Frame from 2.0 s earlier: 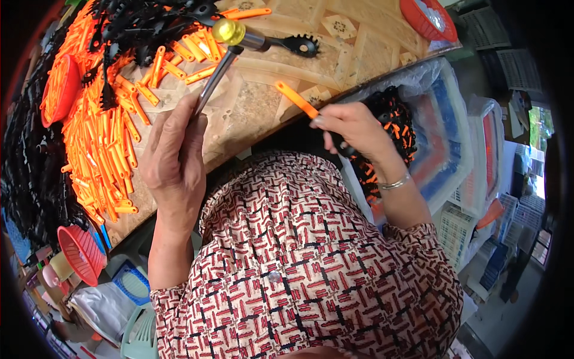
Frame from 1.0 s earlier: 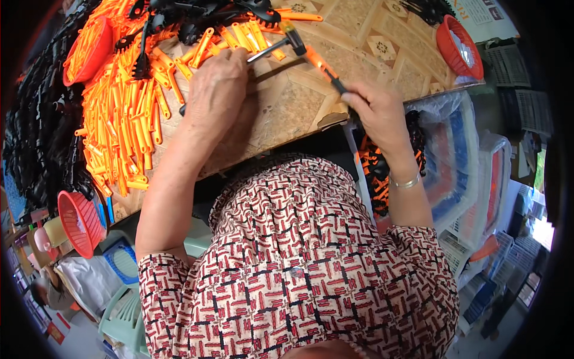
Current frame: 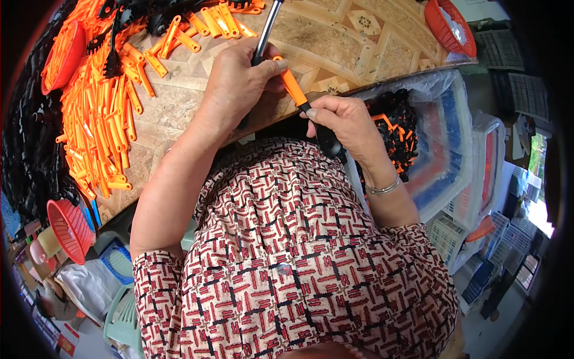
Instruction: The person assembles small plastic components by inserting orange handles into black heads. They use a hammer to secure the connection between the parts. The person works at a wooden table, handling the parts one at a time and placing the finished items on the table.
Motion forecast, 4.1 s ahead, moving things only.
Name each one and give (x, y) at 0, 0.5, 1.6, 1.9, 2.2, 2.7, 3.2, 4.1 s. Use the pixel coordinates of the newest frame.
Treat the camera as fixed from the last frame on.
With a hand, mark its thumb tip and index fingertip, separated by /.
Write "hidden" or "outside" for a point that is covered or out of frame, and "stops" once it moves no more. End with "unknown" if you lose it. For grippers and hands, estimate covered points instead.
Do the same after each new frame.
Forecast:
small hammer with yellow tip: (265, 34) (251, 34) (223, 97) (180, 98) (174, 95) (177, 97) (197, 74) (289, 39)
black pasta spoon head: (320, 131) (328, 132) (373, 128) hidden hidden hidden hidden hidden
orange plastic handle: (291, 83) (294, 91) (339, 105) hidden hidden hidden hidden hidden
black pasta spoon head: hidden hidden hidden hidden hidden (256, 8) (343, 35) (334, 128)
orange plastic handle: hidden hidden hidden hidden hidden (214, 3) outside (302, 93)
left hand: (286, 61)/(279, 60) (256, 59)/(252, 52) (198, 131)/(203, 102) (174, 126)/(171, 107) (172, 121)/(167, 105) (174, 122)/(169, 106) (206, 99)/(198, 97) (279, 44)/(287, 29)
right hand: (308, 113)/(304, 118) (312, 105)/(316, 123) (357, 116)/(363, 131) (388, 58)/(389, 56) outside (256, 9)/(248, 6) (345, 29)/(332, 24) (337, 125)/(328, 121)

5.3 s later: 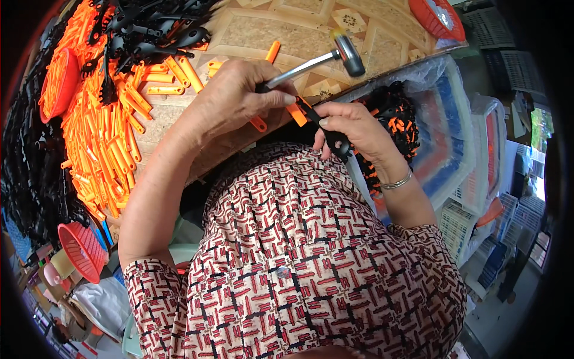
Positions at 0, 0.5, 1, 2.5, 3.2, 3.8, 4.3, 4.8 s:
small hammer with yellow tip: (291, 73) (285, 60) (302, 73) (262, 116) (166, 118) (137, 125) stops
orange plastic handle: (294, 109) (293, 98) (295, 102) (289, 90) hidden hidden hidden hidden
left hand: (287, 99)/(288, 89) (287, 84)/(285, 83) (283, 87)/(288, 77) (237, 147)/(256, 112) (170, 145)/(162, 123) (145, 141)/(143, 127) (147, 137)/(140, 121) (147, 144)/(142, 128)
right hand: (323, 122)/(307, 117) (317, 124)/(302, 123) (306, 108)/(308, 130) (306, 110)/(301, 123) (373, 45)/(370, 38) (150, 74)/(159, 70) outside outside

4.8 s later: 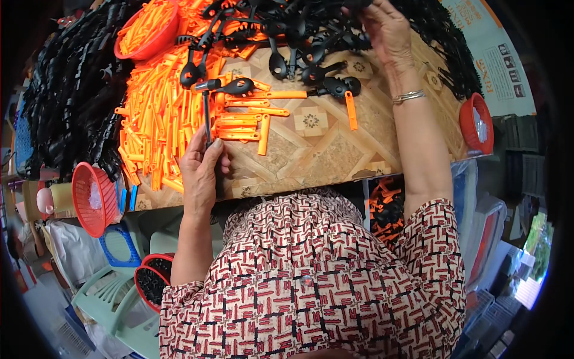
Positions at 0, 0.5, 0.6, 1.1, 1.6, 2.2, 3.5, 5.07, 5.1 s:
small hammer with yellow tip: (207, 118) (218, 120) (241, 120) (258, 111) (206, 156) (140, 134) stops
black pasta spoon head: (357, 5) (390, 53) (387, 62) (357, 162) (351, 128) (356, 136) (316, 164) (406, 128) (406, 128)
orange plastic handle: hidden hidden hidden hidden hidden hidden (292, 160) (388, 90) (388, 90)
orange plastic handle: (351, 110) (351, 110) (351, 110) (351, 110) (351, 110) (351, 110) (351, 110) (334, 124) (334, 124)
left hand: (218, 140)/(215, 124) (232, 137)/(231, 130) (249, 136)/(246, 132) (258, 126)/(249, 115) (202, 175)/(195, 159) (205, 149)/(177, 121) (280, 164)/(291, 152) (265, 141)/(282, 126) (269, 149)/(288, 135)
right hand: (364, 4)/outside (389, 62)/(385, 42) (391, 79)/(394, 56) (363, 138)/(357, 125) (352, 140)/(355, 116) (364, 139)/(358, 117) (306, 161)/(309, 176) (334, 125)/(339, 118) (331, 128)/(335, 120)

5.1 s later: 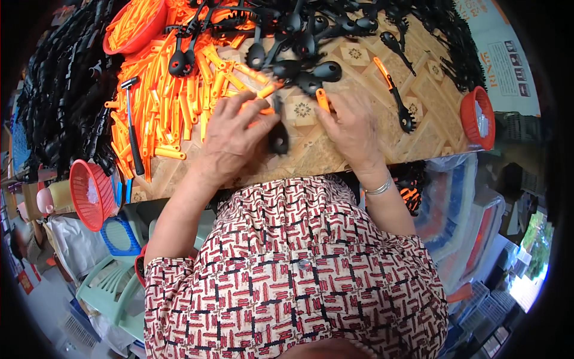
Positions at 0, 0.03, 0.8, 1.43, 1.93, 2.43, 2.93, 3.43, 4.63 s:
orange plastic handle: (324, 104) (324, 104) (335, 106) (325, 120) (317, 79) (310, 50) hidden hidden hidden
black pasta spoon head: (278, 128) (287, 140) stops
left hand: (254, 124)/(271, 108) (258, 132)/(277, 118) (296, 104)/(320, 75) (299, 96)/(300, 66) (295, 105)/(299, 96) (294, 65)/(295, 44) (277, 21)/outside (304, 72)/(307, 39) (256, 59)/(264, 50)
right hand: (326, 107)/(331, 99) (322, 109)/(326, 101) (334, 109)/(330, 106) (326, 124)/(324, 115) (309, 112)/(294, 86) (314, 76)/(317, 69) (336, 63)/(336, 56) (361, 56)/(355, 52) (373, 59)/(366, 54)

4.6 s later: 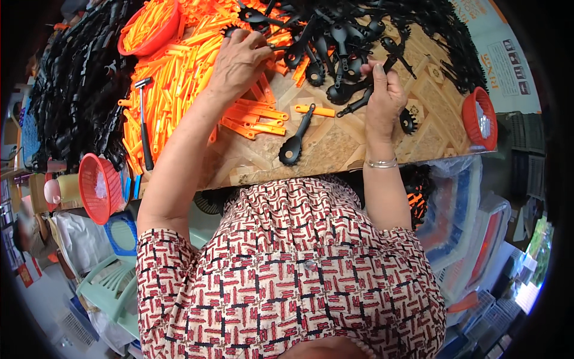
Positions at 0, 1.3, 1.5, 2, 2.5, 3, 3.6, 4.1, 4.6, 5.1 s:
black pasta spoon head: (387, 65) (308, 139) (308, 140) (367, 132) (383, 127) (397, 124) stops
orange plastic handle: hidden (281, 129) (282, 130) (335, 122) (361, 94) (364, 98) stops
black pasta spoon head: (296, 140) (296, 140) (296, 140) (296, 140) (296, 140) (314, 120) (324, 140) (324, 152) (383, 105) (403, 113)
orange plastic handle: hidden hidden hidden hidden hidden hidden (293, 121) (297, 135) (345, 79) (383, 75)
black pasta spoon head: hidden (265, 57) (265, 57) (265, 57) (265, 57) (265, 57) (265, 57) (265, 57) (256, 55) (298, 106)
left hand: (264, 64)/(271, 56) (276, 133)/(279, 125) (275, 135)/(278, 127) (277, 118)/(285, 101) (270, 80)/(272, 67) (272, 79)/(274, 70) (285, 127)/(292, 117) (288, 138)/(296, 130) (270, 70)/(267, 55) (300, 117)/(300, 108)
right hand: (375, 64)/(368, 60) (296, 143)/(291, 147) (299, 147)/(302, 152) (357, 133)/(353, 119) (361, 108)/(369, 96) (306, 123)/(316, 116) (316, 125)/(306, 136) (310, 139)/(304, 147) (371, 112)/(375, 100) (321, 116)/(319, 108)

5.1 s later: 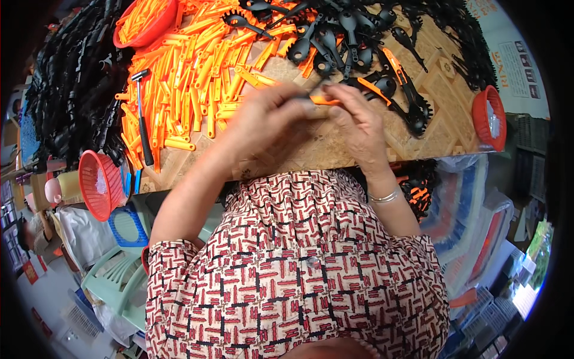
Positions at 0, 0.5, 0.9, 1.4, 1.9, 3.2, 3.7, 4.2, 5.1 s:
black pasta spoon head: (303, 97) (333, 121) (329, 120) (328, 136) (349, 125) (409, 103) stops
orange plastic handle: hidden (267, 62) (289, 90) (296, 118) (318, 115) hidden (379, 60) stops
black pasta spoon head: hidden hidden hidden hidden hidden (343, 30) (354, 91) (332, 110) (329, 117)
orange plastic handle: hidden hidden hidden hidden hidden hidden (307, 81) (299, 93) (303, 103)
left hand: (305, 108)/(305, 98) (261, 57)/(273, 49) (287, 99)/(289, 83) (286, 121)/(296, 111) (305, 113)/(311, 98) (312, 85)/(317, 78) (304, 81)/(304, 72) (292, 97)/(299, 86) (292, 107)/(297, 99)
right hand: (327, 107)/(326, 98) (333, 108)/(322, 113) (324, 107)/(309, 110) (316, 126)/(308, 129) (341, 124)/(340, 115) (336, 38)/(328, 25) (351, 80)/(343, 78) (321, 102)/(317, 107) (324, 119)/(325, 118)

